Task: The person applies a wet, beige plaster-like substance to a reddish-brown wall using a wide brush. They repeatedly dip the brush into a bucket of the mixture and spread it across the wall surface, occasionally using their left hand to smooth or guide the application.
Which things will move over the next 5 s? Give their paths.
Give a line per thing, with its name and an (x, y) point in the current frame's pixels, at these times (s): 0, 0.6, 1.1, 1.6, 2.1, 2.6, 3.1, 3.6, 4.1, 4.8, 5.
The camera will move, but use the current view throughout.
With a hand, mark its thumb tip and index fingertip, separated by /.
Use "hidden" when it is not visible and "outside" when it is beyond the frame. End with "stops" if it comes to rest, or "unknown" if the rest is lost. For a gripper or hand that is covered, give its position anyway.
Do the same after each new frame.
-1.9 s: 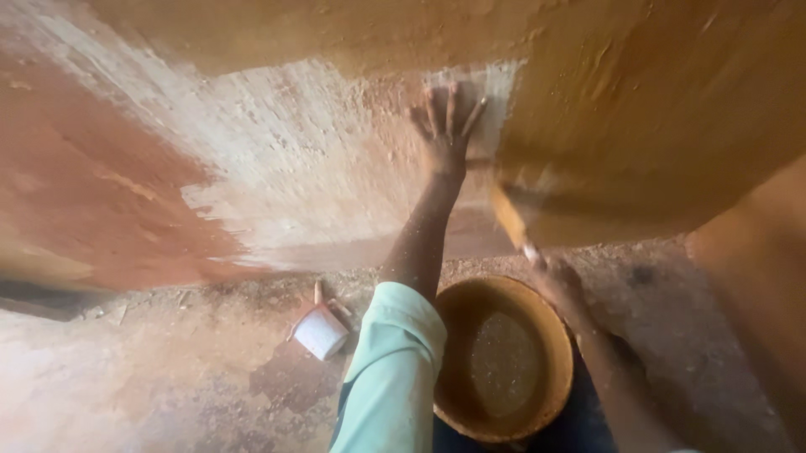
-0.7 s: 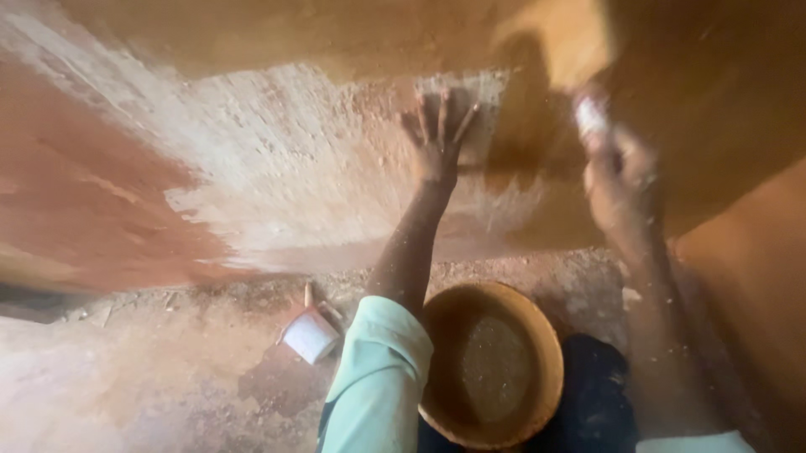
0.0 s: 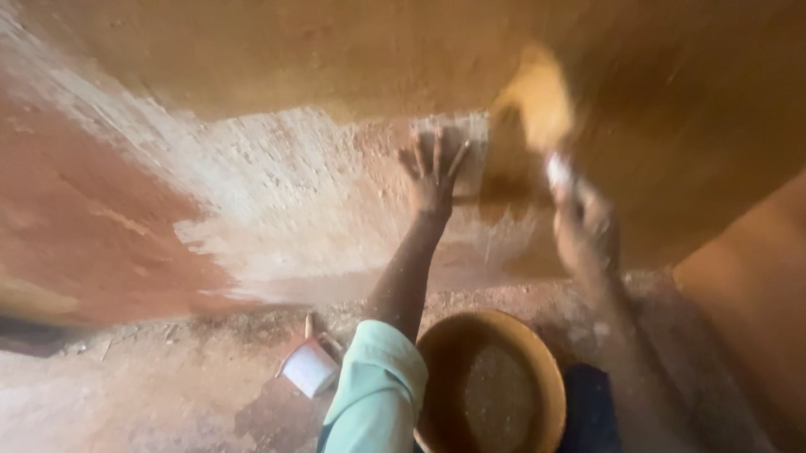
wide paint brush: (549, 126) (561, 284) (623, 329) (575, 325) (572, 357) (544, 408) (480, 412) (475, 382) (479, 403) (443, 425) (450, 451)
ochre-coated bucket: (489, 390) (489, 390) (489, 390) (489, 390) (489, 390) (489, 390) (416, 373) stops
left hand: (450, 187)/(471, 135) (430, 162)/(469, 127) (445, 201)/(424, 137) (422, 292)/(398, 283) (378, 346)/(379, 354) (372, 355)/(398, 371) (339, 348)/(322, 344) (354, 346)/(379, 368) (356, 343)/(379, 361) (333, 341)/(332, 346) (330, 342)/(332, 346)
right hand: (564, 197)/(557, 196) (573, 325)/(569, 342) (629, 385)/(596, 373) (613, 377)/(605, 403) (634, 423)/(645, 438) outside/(607, 449) outside (495, 409)/(500, 415) (496, 425)/(502, 434) (468, 436)/(471, 438) (472, 447)/(478, 449)

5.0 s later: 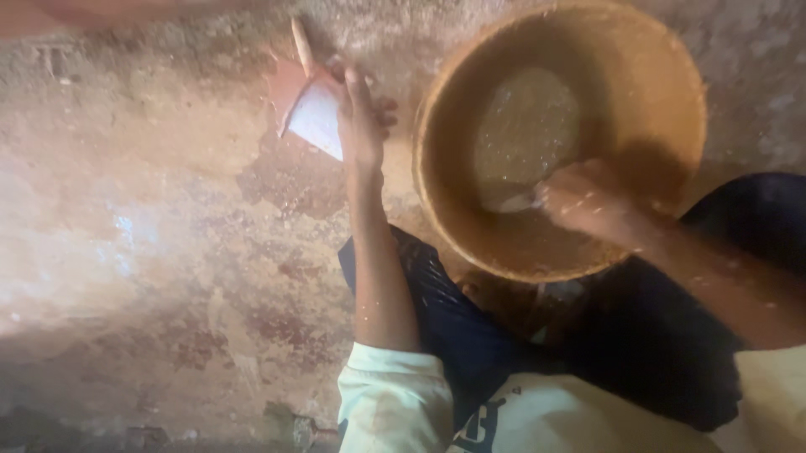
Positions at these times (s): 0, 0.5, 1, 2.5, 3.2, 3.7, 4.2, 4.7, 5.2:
wide paint brush: (514, 199) (490, 175) (557, 165) outside outside hidden outside outside outside
left hand: (349, 74)/(343, 73) (347, 79)/(365, 77) (353, 77)/(363, 71) outside outside outside outside outside outside
right hand: (545, 197)/(550, 196) (514, 183)/(523, 192) (584, 176)/(591, 182) (647, 125)/(630, 134) outside outside outside outside outside

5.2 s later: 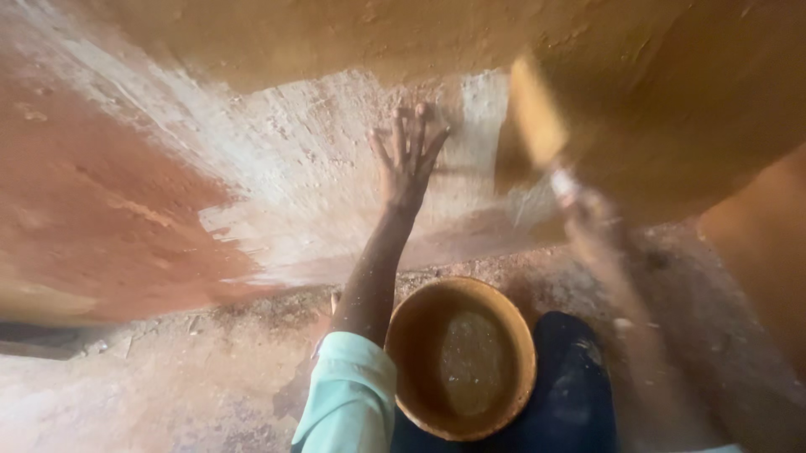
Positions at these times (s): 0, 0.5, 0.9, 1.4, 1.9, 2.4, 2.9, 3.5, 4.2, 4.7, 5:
wide paint brush: (545, 136) (567, 93) (513, 249) (585, 71) (526, 160) (494, 245) (565, 82) (579, 62) (522, 110) (484, 229) (497, 228)
left hand: (402, 165)/(445, 126) (411, 163)/(447, 128) (420, 160)/(448, 125) (415, 160)/(449, 126) (413, 163)/(448, 125) (418, 158)/(450, 124) (416, 159)/(452, 124) (423, 163)/(452, 123) (418, 157)/(449, 123) (405, 152)/(445, 121) (397, 165)/(442, 126)
right hand: (575, 200)/(568, 204) (594, 183)/(593, 179) (529, 272)/(531, 275) (604, 161)/(596, 152) (551, 207)/(554, 210) (510, 267)/(517, 281) (581, 160)/(577, 172) (585, 138)/(576, 139) (543, 160)/(541, 162) (504, 261)/(508, 265) (520, 259)/(518, 279)

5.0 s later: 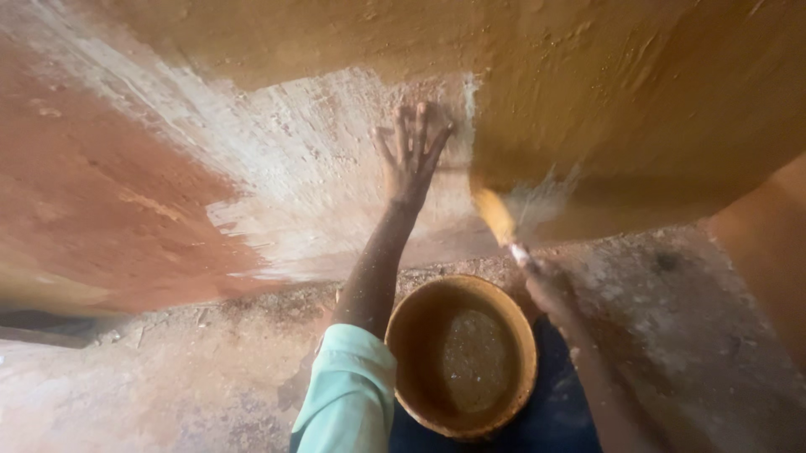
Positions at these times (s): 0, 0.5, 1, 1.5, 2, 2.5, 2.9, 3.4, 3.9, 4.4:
wide paint brush: (502, 226) (508, 211) (507, 215) (541, 150) (565, 120) (525, 216) (582, 103) (523, 230) (558, 119) (550, 144)
left hand: (403, 162)/(448, 124) (410, 158)/(449, 122) (405, 160)/(450, 123) (415, 157)/(448, 123) (401, 163)/(444, 125) (424, 152)/(450, 120) (412, 162)/(447, 123) (412, 156)/(449, 121) (409, 159)/(449, 123) (418, 158)/(449, 124)
right hand: (525, 258)/(523, 278) (533, 254)/(531, 269) (533, 263)/(532, 275) (564, 206)/(560, 215) (589, 185)/(585, 178) (543, 247)/(545, 259) (597, 184)/(600, 177) (543, 262)/(541, 279) (579, 199)/(577, 198) (580, 213)/(576, 207)

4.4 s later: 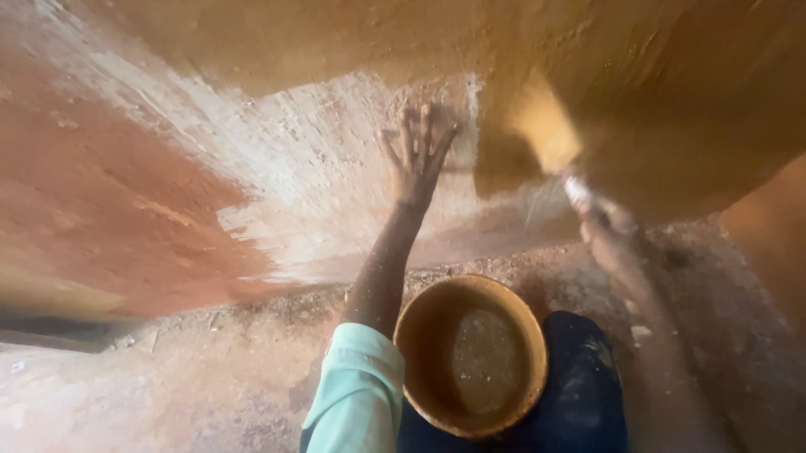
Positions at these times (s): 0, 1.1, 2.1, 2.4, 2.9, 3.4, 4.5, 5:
wide paint brush: (555, 142) (535, 248) (563, 66) (502, 232) (536, 303) (494, 348) (523, 387) (503, 373)
right hand: (587, 210)/(583, 205) (548, 258)/(552, 256) (579, 167)/(571, 163) (523, 250)/(529, 256) (589, 349)/(581, 335) (534, 376)/(537, 376) (556, 389)/(567, 391) (540, 377)/(550, 380)

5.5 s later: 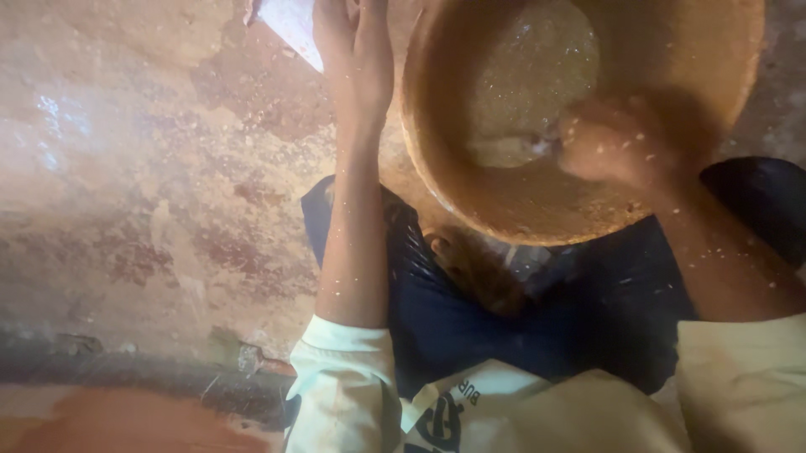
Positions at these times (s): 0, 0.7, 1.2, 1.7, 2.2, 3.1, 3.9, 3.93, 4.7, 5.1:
wide paint brush: (519, 147) (525, 117) (540, 93) (542, 84) (519, 153) (566, 105) (572, 78) (572, 76) (535, 115) (536, 113)
right hand: (572, 153)/(577, 155) (573, 133)/(588, 142) (583, 113)/(601, 119) (587, 114)/(602, 121) (561, 152)/(574, 155) (585, 115)/(594, 108) (617, 91)/(633, 87) (618, 89)/(634, 85) (573, 128)/(565, 128) (566, 119)/(570, 122)

